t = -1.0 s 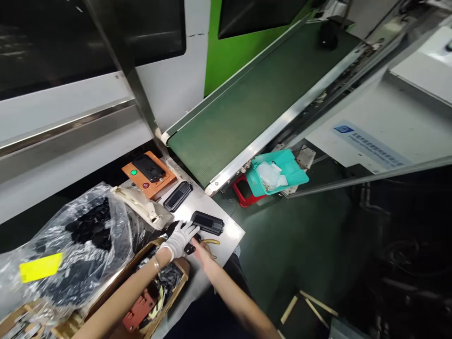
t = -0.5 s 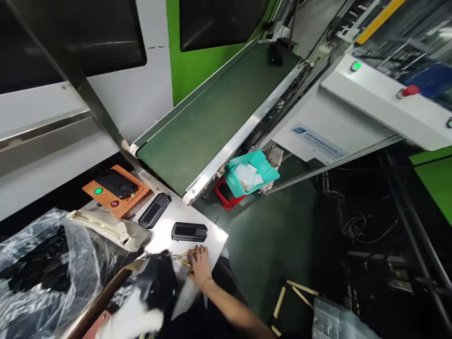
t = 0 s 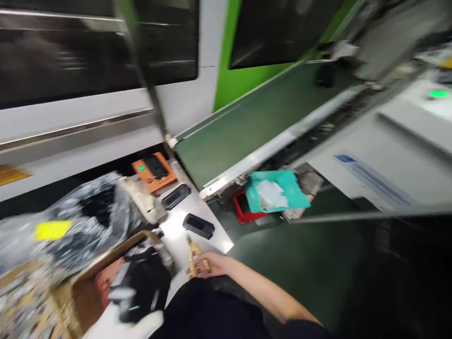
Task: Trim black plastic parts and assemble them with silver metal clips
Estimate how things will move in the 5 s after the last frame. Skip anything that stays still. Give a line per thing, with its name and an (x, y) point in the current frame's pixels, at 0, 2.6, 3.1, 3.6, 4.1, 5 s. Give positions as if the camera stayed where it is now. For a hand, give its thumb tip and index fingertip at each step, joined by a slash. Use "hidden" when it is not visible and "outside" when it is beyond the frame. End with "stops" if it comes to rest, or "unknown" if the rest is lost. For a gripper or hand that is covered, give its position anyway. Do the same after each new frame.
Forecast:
black plastic housing with metal clip: (143, 282) hidden hidden outside outside outside
yellow-handled cutting pliers: (195, 257) hidden hidden outside outside (188, 308)

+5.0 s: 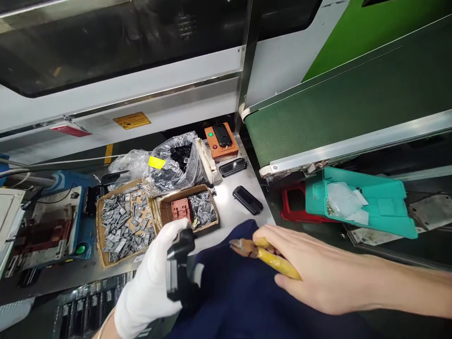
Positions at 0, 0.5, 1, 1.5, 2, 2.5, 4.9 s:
black plastic housing with metal clip: (181, 268) (199, 302) (199, 306) (196, 263) (198, 265) (204, 306) hidden
yellow-handled cutting pliers: (263, 253) (257, 330) (257, 332) (242, 277) (244, 267) (264, 307) (294, 232)
left hand: (189, 262)/(183, 224) (201, 301)/(204, 249) (208, 307)/(202, 248) (198, 275)/(189, 230) (201, 265)/(190, 230) (206, 305)/(196, 252) unknown
right hand: (283, 271)/(261, 256) outside/(254, 277) (266, 327)/(245, 302) (275, 261)/(240, 252) (264, 242)/(240, 244) (269, 287)/(249, 272) (291, 221)/(299, 214)

